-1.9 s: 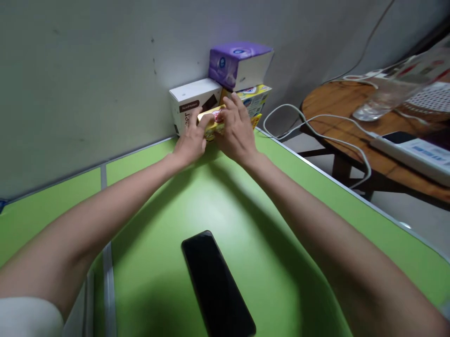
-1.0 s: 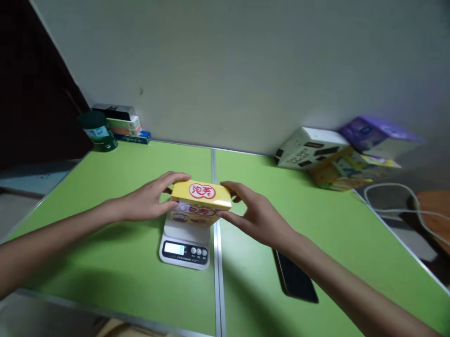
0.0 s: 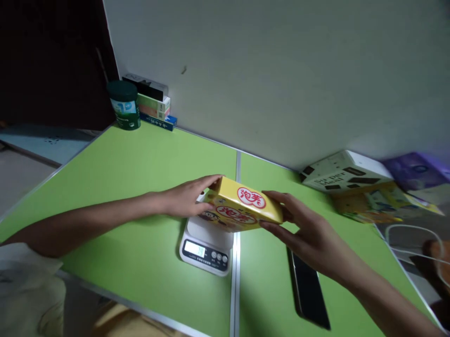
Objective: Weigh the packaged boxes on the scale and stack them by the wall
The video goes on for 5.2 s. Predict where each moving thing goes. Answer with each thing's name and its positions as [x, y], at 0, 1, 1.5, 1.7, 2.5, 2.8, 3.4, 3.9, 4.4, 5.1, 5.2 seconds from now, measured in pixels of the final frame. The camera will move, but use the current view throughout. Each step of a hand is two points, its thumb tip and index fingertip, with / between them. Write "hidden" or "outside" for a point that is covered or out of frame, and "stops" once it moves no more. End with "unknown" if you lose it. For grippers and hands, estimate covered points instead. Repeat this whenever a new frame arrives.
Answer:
yellow puff snack box: [241, 207] [191, 114] stops
white Super Meal box: [345, 173] [345, 173] [345, 173] [345, 173] [345, 173] [345, 173] [345, 173] [345, 173] [360, 164] [332, 184] [290, 198]
left hand: [214, 207]/[228, 176] [185, 144]/[184, 132] [185, 143]/[183, 135] [184, 143]/[184, 135] [184, 144]/[184, 133] [184, 143]/[184, 136] [213, 173]/[222, 163] [326, 205]/[340, 196] [351, 168]/[375, 155] [324, 184]/[341, 161] [283, 198]/[298, 163]
right hand: [263, 216]/[259, 194] [201, 113]/[201, 102] [198, 114]/[201, 102] [200, 114]/[199, 104] [199, 117]/[199, 103] [199, 116]/[201, 101] [223, 176]/[217, 171] [335, 213]/[333, 196] [368, 173]/[381, 155] [357, 207]/[384, 173] [330, 230]/[329, 179]

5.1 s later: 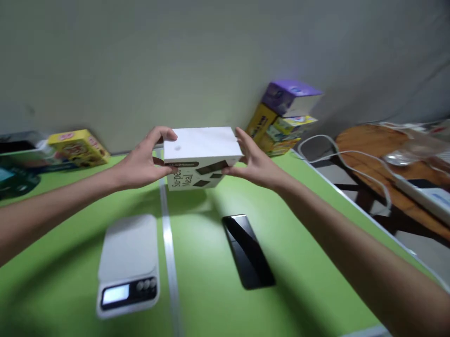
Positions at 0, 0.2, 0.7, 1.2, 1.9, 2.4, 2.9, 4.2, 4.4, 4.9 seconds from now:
yellow puff snack box: [79, 149] [79, 149] [79, 149] [79, 149] [79, 149] [79, 149] [82, 152] [30, 185] stops
white Super Meal box: [200, 157] [150, 200] [119, 228] [114, 234] [43, 172] [47, 166] [51, 165] [36, 158] stops
left hand: [173, 169]/[174, 142] [101, 220]/[108, 175] [64, 273]/[64, 197] [85, 270]/[88, 207] [62, 214]/[40, 190] [74, 199]/[61, 180] [76, 197]/[64, 178] [51, 214]/[14, 197] [63, 211]/[43, 191] [65, 210]/[46, 191]
right hand: [216, 171]/[224, 129] [162, 222]/[163, 167] [134, 261]/[142, 193] unknown

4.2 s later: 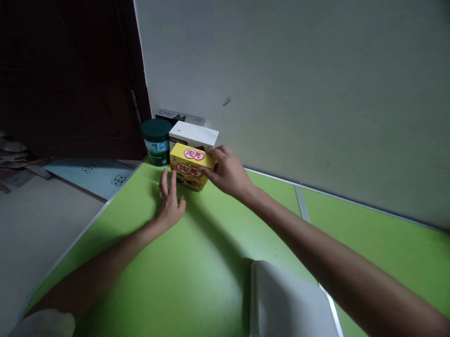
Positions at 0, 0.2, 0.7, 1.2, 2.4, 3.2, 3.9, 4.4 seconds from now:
yellow puff snack box: [191, 167] [180, 161] stops
yellow Safeguard soap box: outside outside outside outside outside outside [314, 335] [313, 335]
left hand: [179, 196]/[172, 170] [183, 197]/[179, 169] [184, 196]/[178, 170] [220, 227]/[226, 206] outside outside/[325, 312] outside/[299, 297] outside/[291, 289]
right hand: [203, 169]/[203, 155] [192, 162]/[192, 150] [192, 160]/[191, 150] [284, 241]/[268, 235] outside outside outside/[347, 327] outside/[326, 315]

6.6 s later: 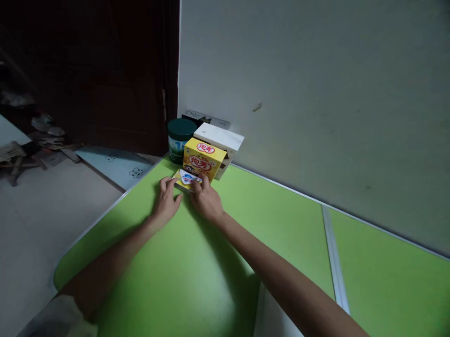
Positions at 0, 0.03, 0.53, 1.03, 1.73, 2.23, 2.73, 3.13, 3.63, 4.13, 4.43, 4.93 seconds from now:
left hand: [179, 195]/[178, 179] [180, 193]/[179, 178] [183, 189]/[184, 178] [182, 190]/[182, 178] outside unknown
right hand: [192, 193]/[192, 182] [192, 192]/[192, 182] [197, 192]/[198, 185] [214, 206]/[212, 196] outside unknown

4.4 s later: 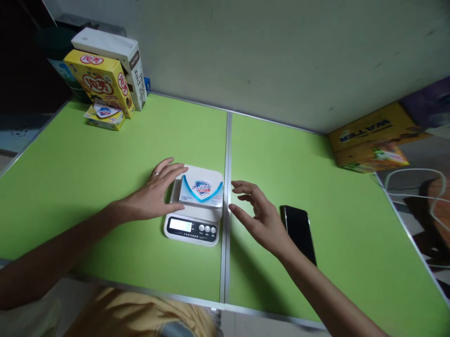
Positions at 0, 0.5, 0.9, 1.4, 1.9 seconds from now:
white and blue Safeguard soap box: [202, 190] [202, 189] [202, 192] [136, 144] [108, 115]
left hand: [180, 205]/[186, 170] [181, 204]/[190, 173] [181, 202]/[194, 177] [121, 154]/[124, 133] [100, 129]/[92, 112]
right hand: [230, 203]/[232, 194] [223, 209]/[224, 196] [215, 206]/[215, 189] [141, 153]/[142, 144] [111, 123]/[109, 117]

